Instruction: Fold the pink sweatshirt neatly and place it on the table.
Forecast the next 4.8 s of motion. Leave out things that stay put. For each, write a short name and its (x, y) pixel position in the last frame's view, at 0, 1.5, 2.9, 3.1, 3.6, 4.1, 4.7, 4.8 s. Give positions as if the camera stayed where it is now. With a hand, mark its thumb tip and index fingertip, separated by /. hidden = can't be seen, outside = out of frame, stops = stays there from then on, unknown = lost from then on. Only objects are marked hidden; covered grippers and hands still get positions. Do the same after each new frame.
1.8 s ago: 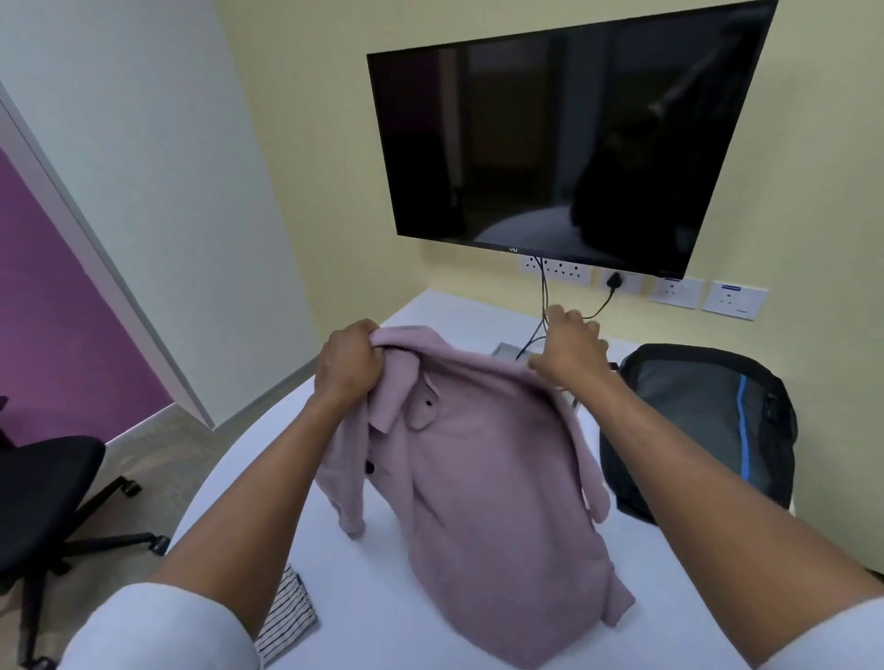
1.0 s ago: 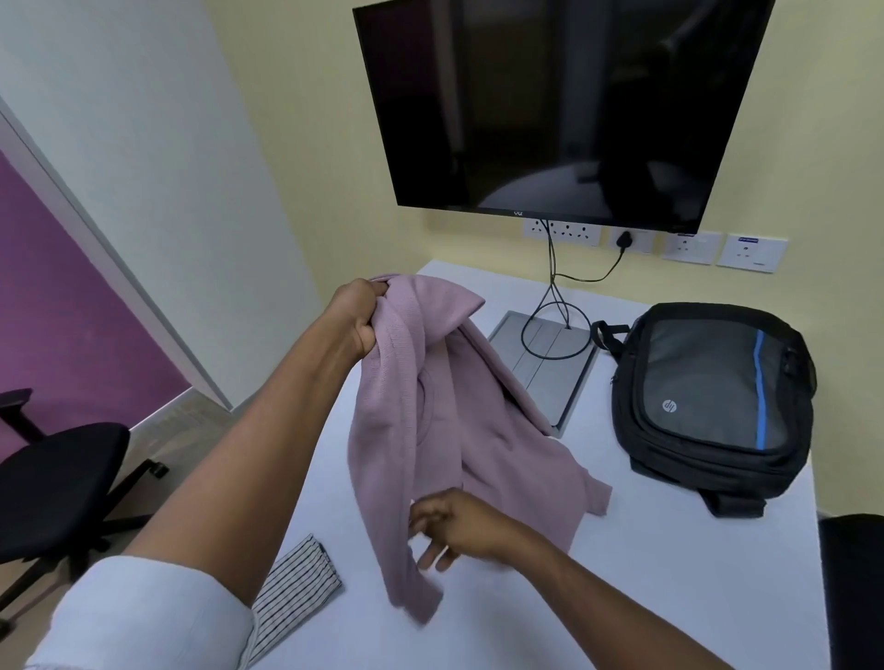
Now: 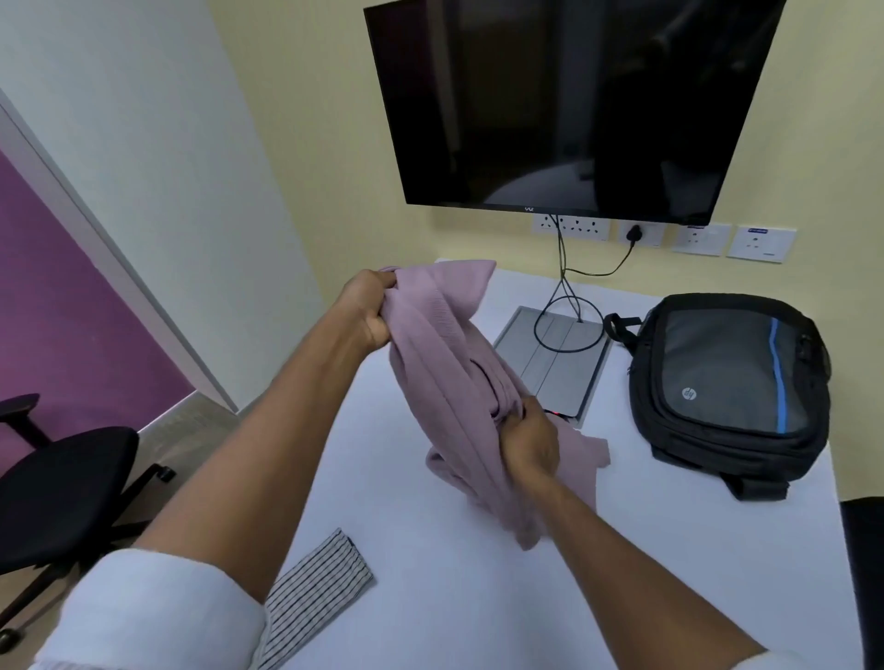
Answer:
pink sweatshirt: (474, 394) (512, 424) (475, 346) (465, 315) (477, 351) (470, 331) (477, 289) (497, 356)
left hand: (400, 285)/(411, 280) (479, 297)/(475, 305) (346, 232)/(335, 241) (325, 213)/(323, 214) (349, 279)/(359, 289) (379, 230)/(379, 218) (352, 263)/(366, 260) (383, 355)/(393, 343)
right hand: (521, 417)/(512, 419) (588, 347)/(590, 344) (577, 286)/(607, 271) (631, 216)/(620, 213) (629, 269)/(615, 274) (602, 234)/(586, 211) (637, 258)/(603, 243) (630, 345)/(606, 319)

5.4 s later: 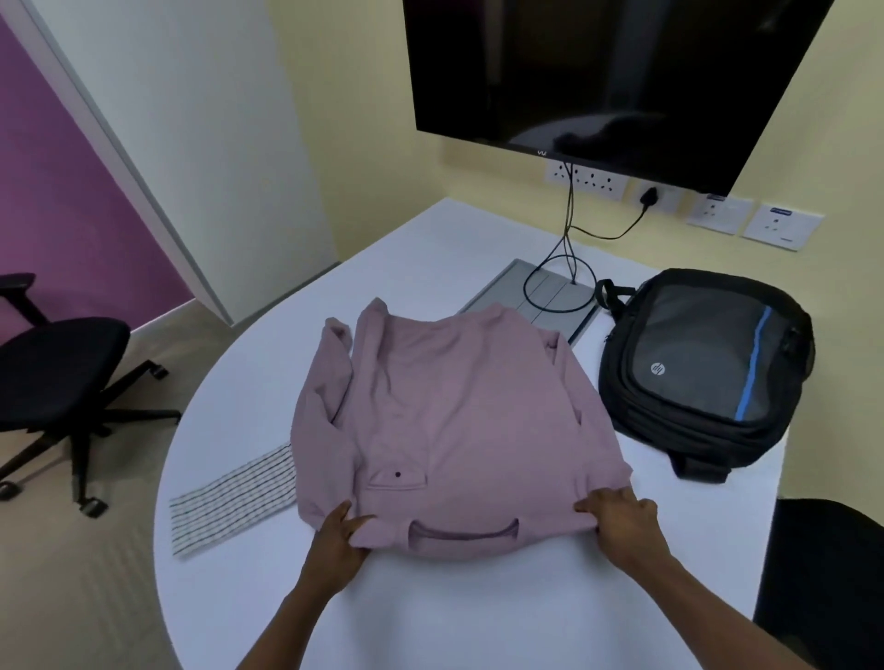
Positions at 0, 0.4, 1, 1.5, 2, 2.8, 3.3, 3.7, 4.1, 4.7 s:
pink sweatshirt: (463, 428) (475, 476) (484, 525) (487, 521) (515, 485) (533, 473) (529, 467) (472, 470) (454, 477) (465, 467)
left hand: (379, 548)/(369, 523) (384, 627)/(382, 590) outside/(377, 633) (458, 540)/(467, 507) (568, 390)/(563, 371) (593, 361)/(594, 361) (606, 307)/(610, 305) (494, 329)/(501, 336) (480, 395)/(460, 379) (474, 384)/(475, 383)
right hand: (609, 520)/(578, 495) (640, 600)/(605, 562) (660, 668)/(623, 630) (672, 542)/(661, 523) (640, 481)/(646, 474) (639, 473)/(642, 481) (672, 442)/(676, 447) (511, 482)/(509, 463) (502, 505)/(502, 487) (509, 509)/(514, 488)

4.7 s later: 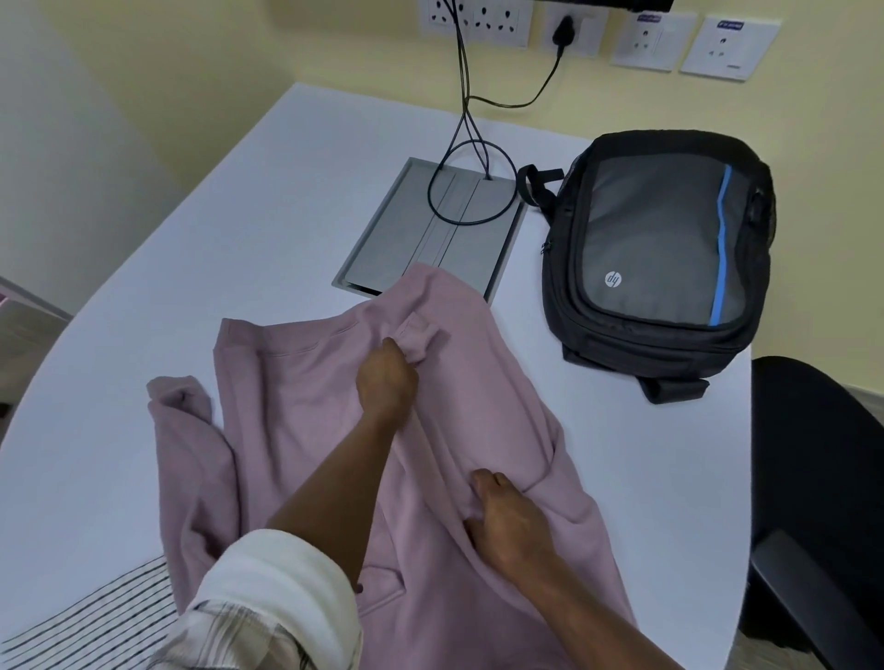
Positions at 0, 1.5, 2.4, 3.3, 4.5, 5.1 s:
pink sweatshirt: (407, 477) (381, 537) (352, 528) (399, 511) (395, 508) (389, 491)
left hand: (393, 360)/(393, 357) (167, 424)/(181, 409) (166, 393)/(167, 384) (275, 299)/(271, 276) (217, 416)/(251, 377) (228, 428)/(244, 420)
right hand: (474, 514)/(474, 481) (271, 575)/(270, 544) (215, 586)/(224, 602) (373, 529)/(372, 529) outside/(333, 614) outside/(342, 665)

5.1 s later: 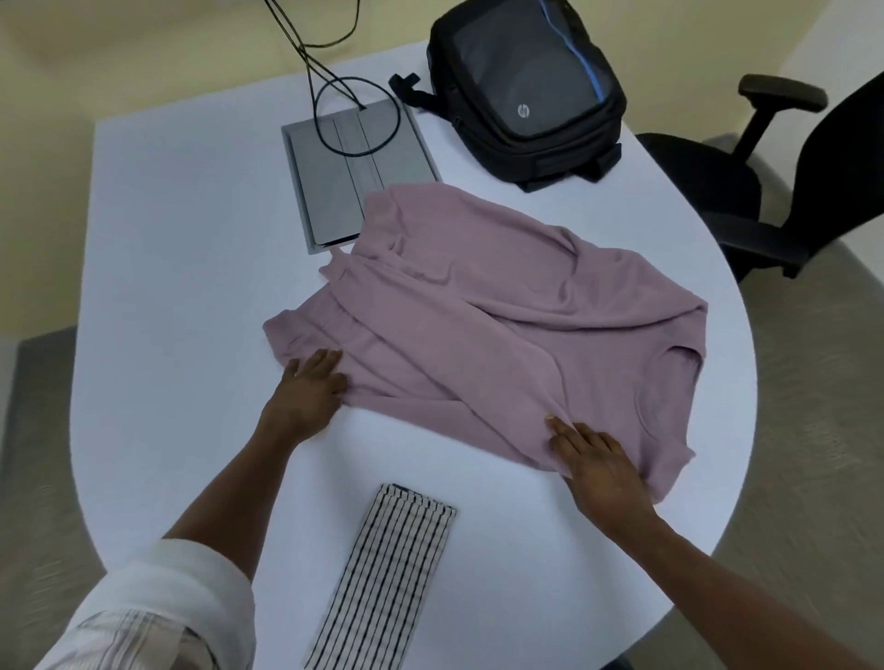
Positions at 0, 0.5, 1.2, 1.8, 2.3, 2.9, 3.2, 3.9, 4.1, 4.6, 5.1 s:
pink sweatshirt: (497, 332) (497, 332) (523, 303) (553, 272) (552, 260) (537, 262) (539, 262) (542, 266) (546, 260) (541, 265) (518, 270)
left hand: (330, 401)/(336, 389) (313, 397)/(323, 385) (321, 286)/(324, 294) (387, 162)/(390, 167) (428, 162)/(421, 152) (509, 245)/(499, 223) (482, 239)/(464, 218) (400, 227)/(360, 217) (408, 244)/(363, 233) (401, 243)/(371, 275) (373, 270)/(347, 269)
right hand: (583, 488)/(557, 453) (576, 495)/(560, 451) (608, 413)/(605, 406) (661, 267)/(655, 264) (673, 209)/(665, 198) (564, 262)/(572, 237) (599, 265)/(611, 241) (606, 268)/(615, 247) (592, 260)/(604, 240) (510, 267)/(519, 239) (484, 282)/(487, 266)

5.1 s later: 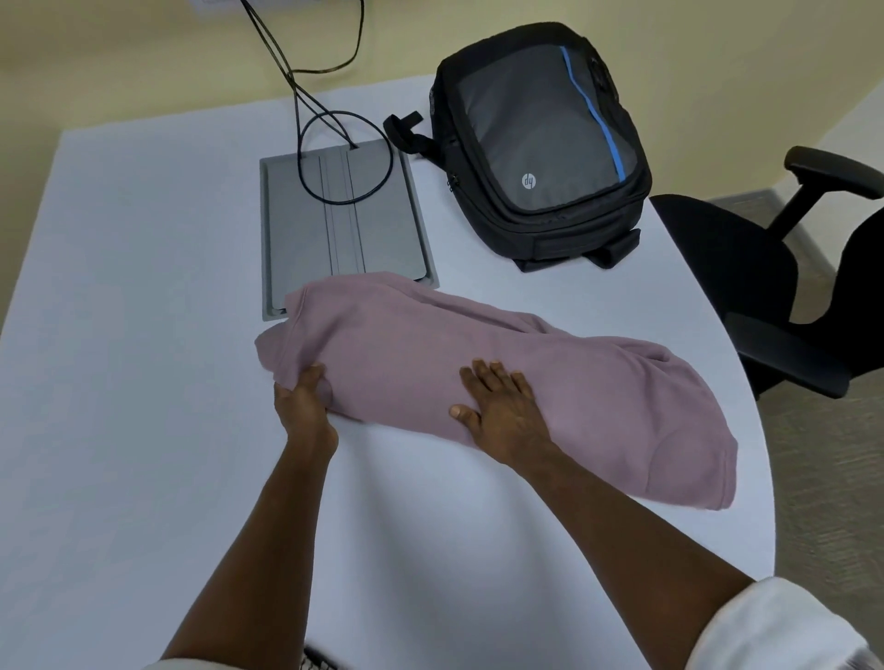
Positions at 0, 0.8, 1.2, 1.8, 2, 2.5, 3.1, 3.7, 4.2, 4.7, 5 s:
pink sweatshirt: (497, 384) (400, 451) (489, 435) (525, 436) (537, 432) (553, 429) (556, 440) (546, 436) (531, 457) (480, 562) (459, 640)
left hand: (322, 366)/(294, 356) (219, 446)/(187, 416) (470, 474)/(453, 432) (588, 477)/(552, 432) (571, 472)/(521, 407) (576, 474)/(540, 414) (553, 445)/(528, 395) (493, 429)/(423, 424) (483, 483)/(449, 477) (438, 659)/(392, 632) outside
right hand: (449, 405)/(463, 367) (387, 464)/(419, 422) (468, 410)/(459, 412) (607, 417)/(601, 415) (628, 425)/(619, 416) (660, 439)/(647, 428) (575, 442)/(569, 391) (616, 438)/(684, 391) (600, 441)/(617, 394) (538, 504)/(530, 436) (502, 581)/(478, 502)

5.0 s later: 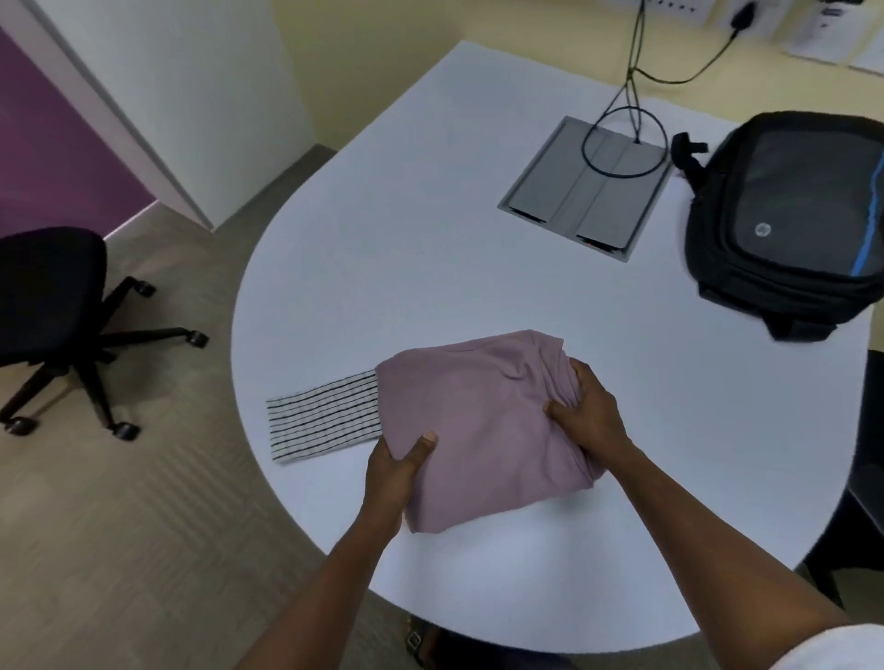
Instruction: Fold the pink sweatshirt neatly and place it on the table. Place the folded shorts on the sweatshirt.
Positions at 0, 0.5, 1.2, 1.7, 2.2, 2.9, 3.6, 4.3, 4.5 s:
pink sweatshirt: (486, 428) (475, 446) (471, 450) (471, 450) (471, 450) (471, 450) (437, 445) (404, 438) (406, 447)
folded striped shorts: (329, 416) (329, 416) (336, 419) (326, 386) (348, 314) (461, 418) (423, 416) (393, 409) (387, 418)
left hand: (435, 438)/(413, 428) (342, 430)/(332, 435) (295, 426)/(271, 428) (271, 393)/(268, 389) (287, 316)/(286, 308) (408, 441)/(387, 431) (382, 441)/(344, 436) (372, 442)/(313, 413) (443, 440)/(404, 400)
right hand: (544, 407)/(560, 366) (522, 369)/(564, 345) (387, 388)/(392, 374) (379, 363)/(379, 351) (409, 290)/(419, 281) (514, 385)/(532, 359) (466, 396)/(507, 362) (496, 404)/(521, 365) (561, 415)/(592, 375)

